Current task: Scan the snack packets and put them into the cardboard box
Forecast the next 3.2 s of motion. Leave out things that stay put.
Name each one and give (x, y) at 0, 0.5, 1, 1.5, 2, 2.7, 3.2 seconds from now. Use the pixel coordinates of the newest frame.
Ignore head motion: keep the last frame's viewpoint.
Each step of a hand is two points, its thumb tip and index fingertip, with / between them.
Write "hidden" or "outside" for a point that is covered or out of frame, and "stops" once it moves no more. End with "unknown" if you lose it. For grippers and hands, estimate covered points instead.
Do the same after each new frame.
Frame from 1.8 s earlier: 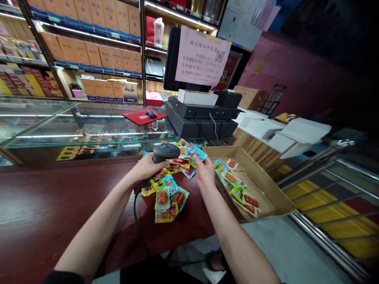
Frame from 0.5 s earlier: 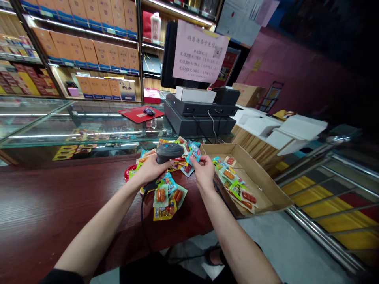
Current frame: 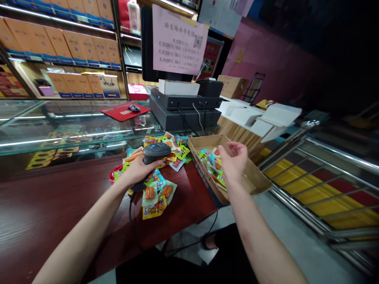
dark gray barcode scanner: (156, 152) (150, 148) (139, 143) (144, 146) (151, 149) (155, 151) (158, 154)
green sausage snack packet: hidden hidden (166, 142) (169, 141) (176, 143) (182, 151) (217, 149)
left hand: (163, 162)/(153, 169) (156, 159)/(147, 166) (147, 153)/(139, 161) (151, 155)/(142, 162) (158, 160)/(148, 166) (161, 163)/(156, 165) (165, 165)/(155, 172)
right hand: (220, 145)/(231, 143) (178, 150)/(181, 147) (162, 147)/(165, 142) (171, 145)/(168, 140) (177, 146)/(176, 142) (184, 154)/(182, 148) (216, 152)/(216, 147)

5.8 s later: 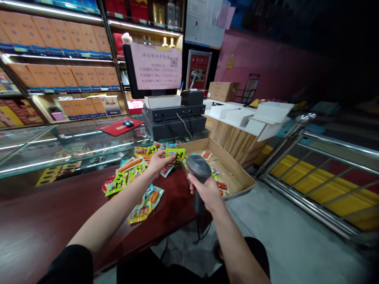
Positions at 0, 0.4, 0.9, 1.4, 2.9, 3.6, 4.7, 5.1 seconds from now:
dark gray barcode scanner: (198, 169) (242, 184) (182, 176) (164, 173) hidden (263, 178) (168, 176) (170, 176)
green sausage snack packet: (175, 155) (210, 180) stops
blue sausage snack packet: (147, 185) (147, 185) (147, 185) (147, 182) (148, 159) (225, 185) stops
green sausage snack packet: (155, 196) (155, 196) (155, 196) (155, 196) (155, 196) hidden (158, 194) (150, 177)
left hand: (177, 156)/(174, 153) (210, 159)/(206, 155) (155, 170)/(153, 168) (147, 188)/(148, 176) (146, 160)/(143, 158) (206, 159)/(202, 155) (161, 204)/(158, 195) (155, 185)/(155, 180)
right hand: (187, 173)/(189, 177) (226, 184)/(228, 193) (175, 183)/(178, 187) (157, 182)/(159, 174) unknown

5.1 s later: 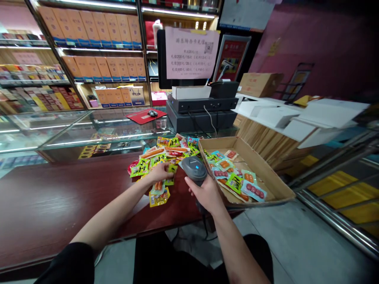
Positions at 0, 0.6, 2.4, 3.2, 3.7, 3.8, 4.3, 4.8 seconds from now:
dark gray barcode scanner: (194, 170) (181, 179) hidden (125, 170) (59, 198) (55, 198) (64, 190) (64, 189)
green sausage snack packet: (171, 168) (167, 161) hidden hidden hidden hidden hidden hidden
green sausage snack packet: (139, 168) (139, 168) (139, 168) (122, 178) (36, 189) (37, 187) (44, 183) (39, 200)
left hand: (175, 176)/(174, 172) (168, 160)/(166, 157) (123, 173)/(123, 172) (122, 176)/(118, 178) (22, 202)/(17, 201) (19, 202)/(17, 201) (30, 197)/(28, 194) (35, 200)/(30, 200)
right hand: (187, 178)/(189, 172) (176, 187)/(177, 180) unknown

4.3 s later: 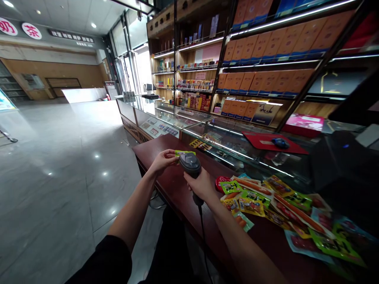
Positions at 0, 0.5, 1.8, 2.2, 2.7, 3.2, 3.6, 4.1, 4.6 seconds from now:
dark gray barcode scanner: (190, 165) (189, 164) (271, 202) (269, 205) (222, 183) (205, 173) (205, 173) (197, 171) (239, 187)
green sausage snack packet: (185, 154) (177, 159) (176, 168) stops
green sausage snack packet: (231, 187) (231, 187) (237, 186) (235, 186) (204, 166) (193, 160) (193, 160) (180, 158) (185, 155)
left hand: (181, 158)/(178, 155) (178, 160)/(174, 156) (235, 190)/(240, 183) (235, 192)/(238, 187) (205, 163)/(198, 162) (191, 159)/(188, 157) (191, 158)/(188, 157) (178, 154)/(175, 154) (215, 172)/(212, 170)
right hand: (185, 173)/(187, 171) (184, 172)/(187, 170) (254, 201)/(257, 208) (256, 207)/(259, 207) (215, 188)/(218, 189) (199, 180)/(202, 180) (199, 180)/(203, 180) (191, 178)/(194, 178) (228, 190)/(231, 193)

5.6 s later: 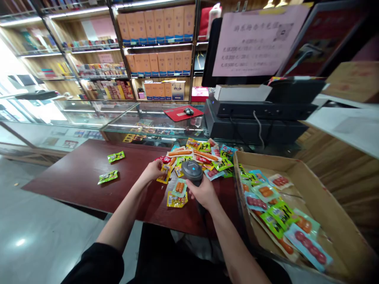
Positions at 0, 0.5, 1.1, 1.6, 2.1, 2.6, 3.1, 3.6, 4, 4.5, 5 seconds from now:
dark gray barcode scanner: (192, 172) (176, 163) (170, 163) (141, 168) (180, 164) (205, 171) (196, 169) (177, 166) (181, 164) (164, 164) (150, 166)
yellow sausage snack packet: (165, 173) (165, 154) (156, 160) (124, 172) stops
yellow sausage snack packet: (181, 169) (181, 169) (181, 169) (181, 169) (184, 168) (186, 168) (176, 162) (162, 152) (167, 153) (143, 154) hidden
left hand: (167, 175)/(163, 169) (168, 158)/(165, 154) (157, 160)/(152, 155) (113, 162)/(109, 159) (168, 162)/(165, 158) (187, 170)/(186, 163) (180, 163)/(176, 160) (163, 153)/(160, 150) (166, 153)/(161, 151) (140, 153)/(135, 153) (117, 154)/(115, 154)
right hand: (186, 181)/(188, 176) (171, 172)/(173, 174) (164, 172)/(167, 172) (137, 176)/(142, 174) (174, 171)/(177, 170) (198, 177)/(202, 178) (190, 176)/(193, 175) (172, 174)/(174, 172) (175, 172)/(178, 170) (157, 172)/(161, 172) (145, 175)/(150, 173)

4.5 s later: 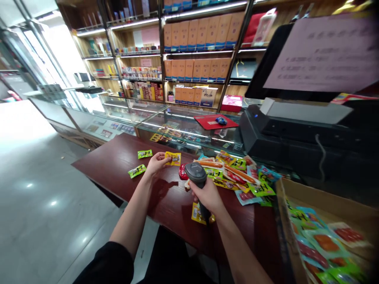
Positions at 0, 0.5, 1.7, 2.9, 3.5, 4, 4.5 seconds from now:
dark gray barcode scanner: (196, 174) (182, 173) (243, 205) (214, 184) (207, 182) (172, 176) (202, 182)
yellow sausage snack packet: (173, 159) hidden (144, 162) stops
green sausage snack packet: hidden hidden (215, 199) (199, 165) (192, 164) (150, 160) (149, 169)
left hand: (172, 157)/(167, 156) (151, 154)/(148, 153) (216, 206)/(211, 195) (198, 169)/(197, 163) (191, 167)/(190, 161) (148, 154)/(144, 152) (188, 173)/(184, 168)
right hand: (189, 182)/(192, 182) (176, 181)/(181, 180) (236, 213)/(236, 207) (209, 193)/(209, 188) (202, 190)/(203, 187) (167, 183)/(171, 181) (197, 188)/(199, 184)

